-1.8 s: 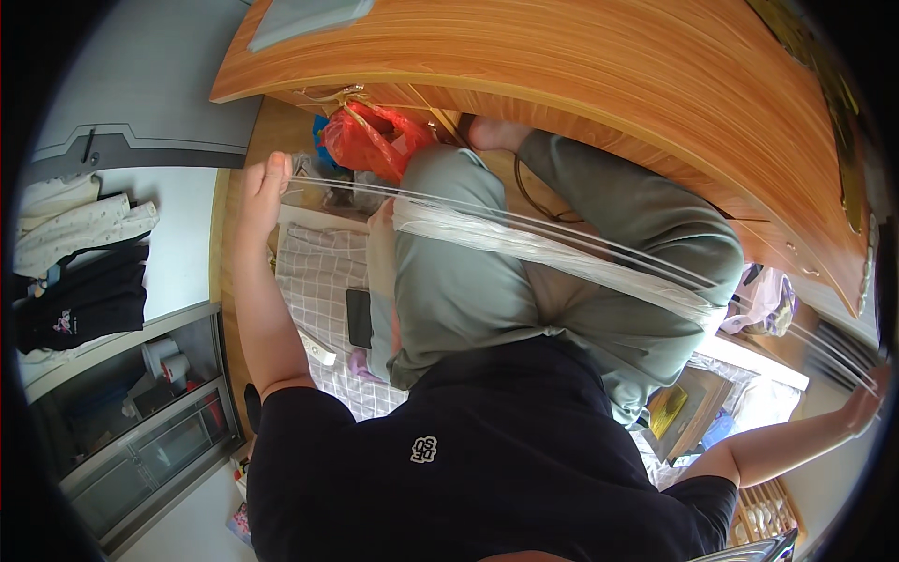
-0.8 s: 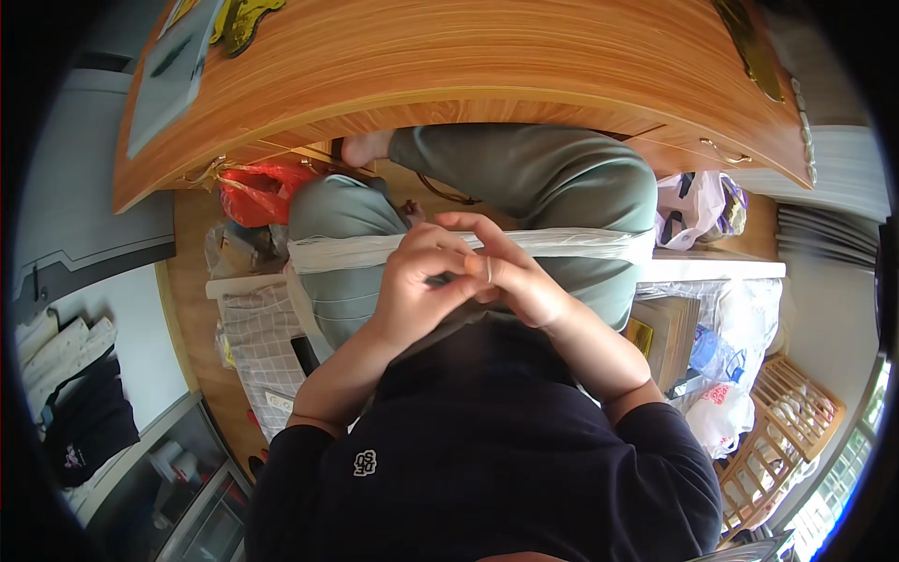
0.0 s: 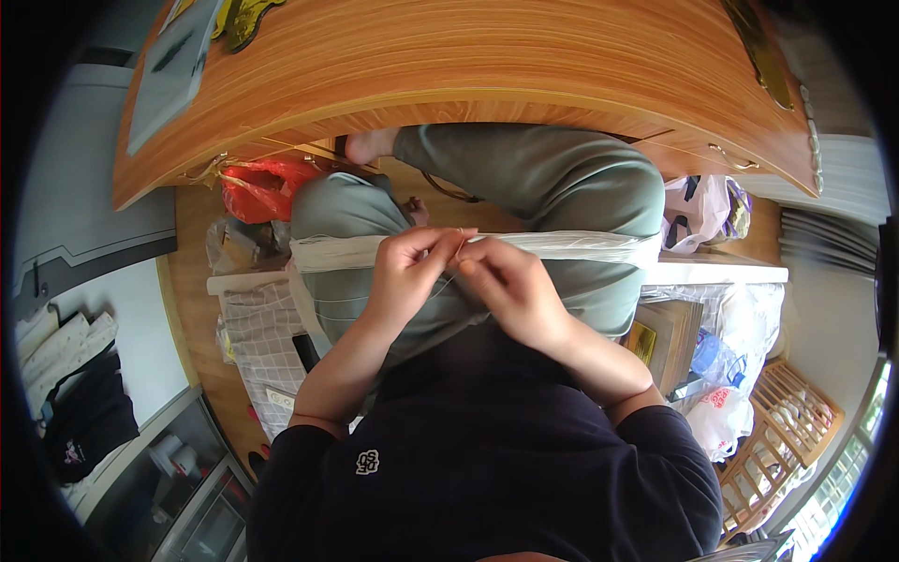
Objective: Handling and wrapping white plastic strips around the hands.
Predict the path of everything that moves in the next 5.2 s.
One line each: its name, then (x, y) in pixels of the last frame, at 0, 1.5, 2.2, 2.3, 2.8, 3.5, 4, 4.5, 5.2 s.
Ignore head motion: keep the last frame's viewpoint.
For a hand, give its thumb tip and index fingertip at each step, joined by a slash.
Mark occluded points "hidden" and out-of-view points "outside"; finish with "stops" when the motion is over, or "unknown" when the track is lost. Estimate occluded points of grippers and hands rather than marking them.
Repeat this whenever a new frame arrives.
white plastic strip: (458, 260) (451, 297) (460, 283) (460, 313) (461, 260) (432, 254) (430, 298) (445, 267) (477, 309)
left hand: (462, 240)/(466, 244) (399, 282)/(438, 312) (395, 290)/(469, 282) (405, 306)/(481, 307) (453, 287)/(463, 276) (440, 294)/(446, 255) (383, 300)/(430, 307) (454, 281)/(460, 260) (479, 320)/(480, 311)
right hand: (470, 260)/(465, 262) (480, 305)/(478, 320) (480, 290)/(482, 306) (493, 285)/(490, 301) (479, 299)/(475, 315) (467, 302)/(461, 319) (461, 289)/(458, 313) (450, 281)/(446, 281) (466, 289)/(480, 292)

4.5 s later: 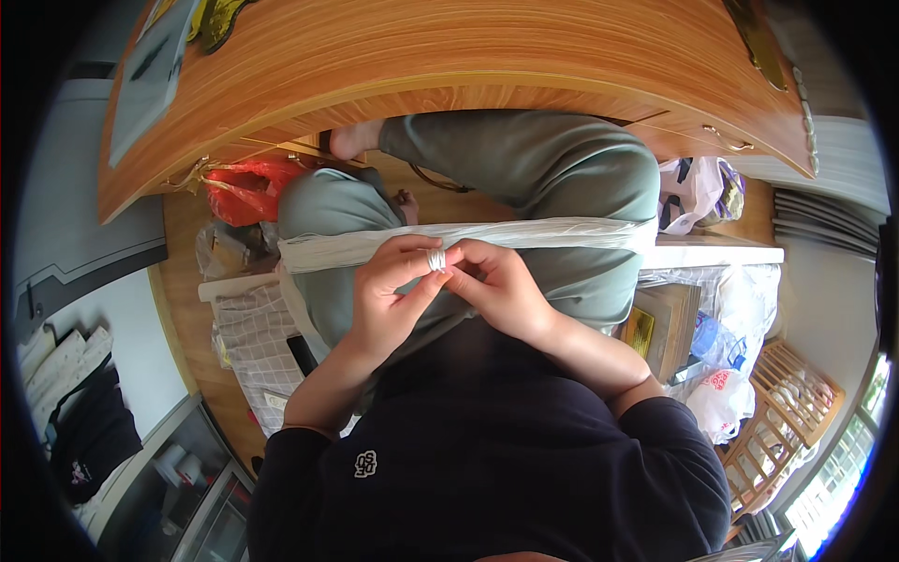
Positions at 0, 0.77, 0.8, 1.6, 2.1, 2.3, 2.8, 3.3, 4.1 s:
white plastic strip: (437, 260) (472, 301) (476, 300) (488, 277) (806, 80) (786, 69) (795, 72) hidden hidden
left hand: (447, 274)/(452, 252) (475, 313)/(475, 304) (475, 313)/(476, 305) (481, 273)/(457, 242) (427, 258)/(415, 225) (419, 253)/(409, 227) (401, 292)/(402, 279) outside outside
right hand: (443, 274)/(439, 274) (459, 282)/(474, 285) (460, 279)/(476, 284) (510, 267)/(500, 258) (816, 81)/(814, 77) (792, 62)/(789, 59) unknown

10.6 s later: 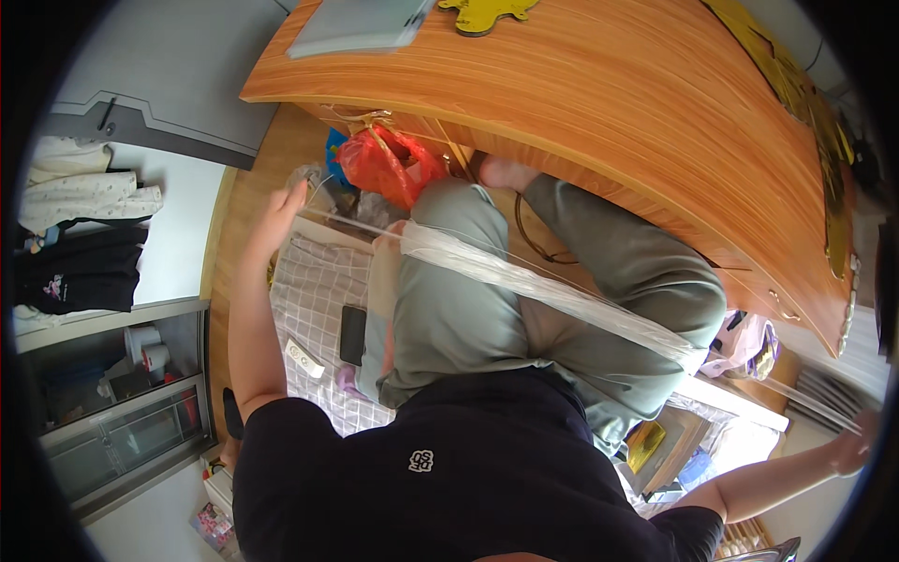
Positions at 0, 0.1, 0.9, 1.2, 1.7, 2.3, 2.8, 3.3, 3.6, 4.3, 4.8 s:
white plastic strip: (562, 285) (549, 341) (587, 324) (579, 272) (572, 287) (576, 294) (581, 285) (560, 305) (551, 320) (549, 301) (529, 328)
left hand: (300, 183)/(295, 210) (315, 220)/(307, 243) (578, 332)/(582, 313) (578, 290)/(575, 288) (567, 265)/(555, 290) (570, 287)/(570, 292) (548, 293)/(587, 289) (558, 326)/(549, 303) (537, 339)/(544, 306) (533, 332)/(539, 315) (511, 313)/(526, 320)

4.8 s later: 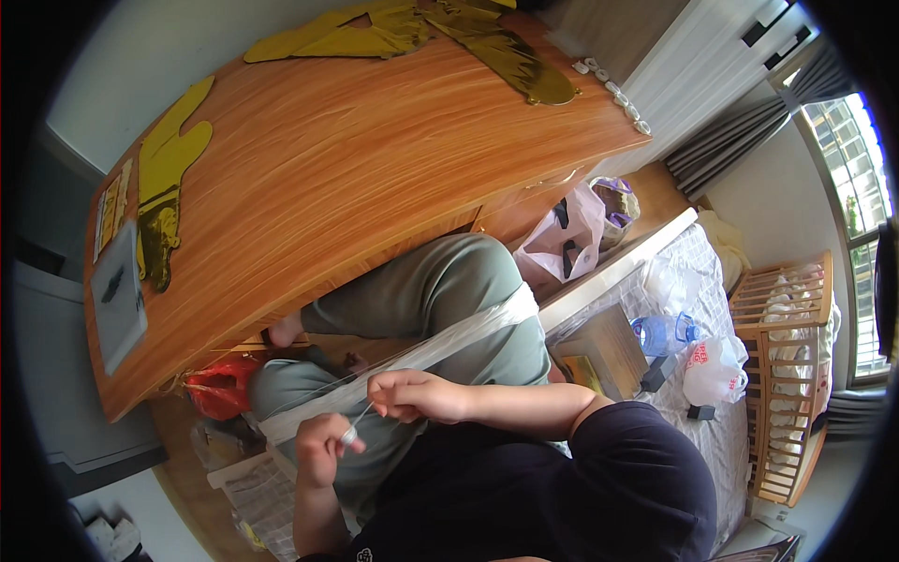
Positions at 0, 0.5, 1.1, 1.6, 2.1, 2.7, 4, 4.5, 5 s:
white plastic strip: (348, 434) (333, 388) (362, 461) (354, 394) (389, 414) hidden (592, 80) hidden hidden
left hand: (318, 441)/(352, 427) (357, 431)/(352, 401) (363, 478)/(368, 453) (363, 403)/(360, 383) (394, 428)/(392, 419) (420, 452)/(420, 450) (387, 416)/(374, 403) (374, 410)/(366, 401) (332, 413)/(335, 421)
right hand: (382, 407)/(383, 417) (374, 418)/(380, 431) (366, 407)/(372, 425) (367, 403)/(368, 388) (393, 426)/(384, 411) (405, 454)/(422, 435) (597, 74)/(598, 74) (592, 75)/(595, 74) (563, 125)/(563, 117)

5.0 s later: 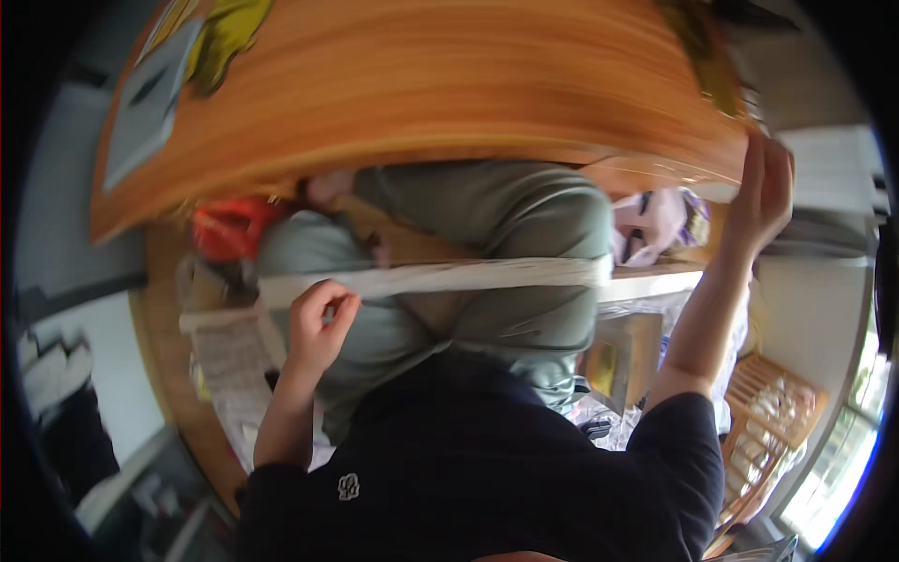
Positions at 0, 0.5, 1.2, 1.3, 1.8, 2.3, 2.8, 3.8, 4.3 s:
bundle of white plastic strips: (438, 277) (438, 277) (438, 277) (438, 277) (438, 277) (435, 284) (443, 350) (432, 330) (472, 278)
white plastic strip: hidden (389, 261) (443, 222) (371, 217) (410, 249) (540, 273) hidden hidden hidden
left hand: (354, 302)/(353, 311) (356, 285)/(374, 264) (359, 337)/(379, 322) (301, 376)/(285, 287) (354, 301)/(301, 275) (320, 396)/(309, 384) (323, 401)/(313, 388) (290, 190)/(291, 182) (264, 137)/(269, 133)
right hand: (740, 139)/(740, 132) (416, 262)/(421, 255) (517, 220)/(522, 231) (464, 198)/(463, 210) (454, 307)/(463, 261) (450, 329)/(455, 312) (438, 410)/(451, 394) (444, 324)/(445, 323) (500, 281)/(499, 288)

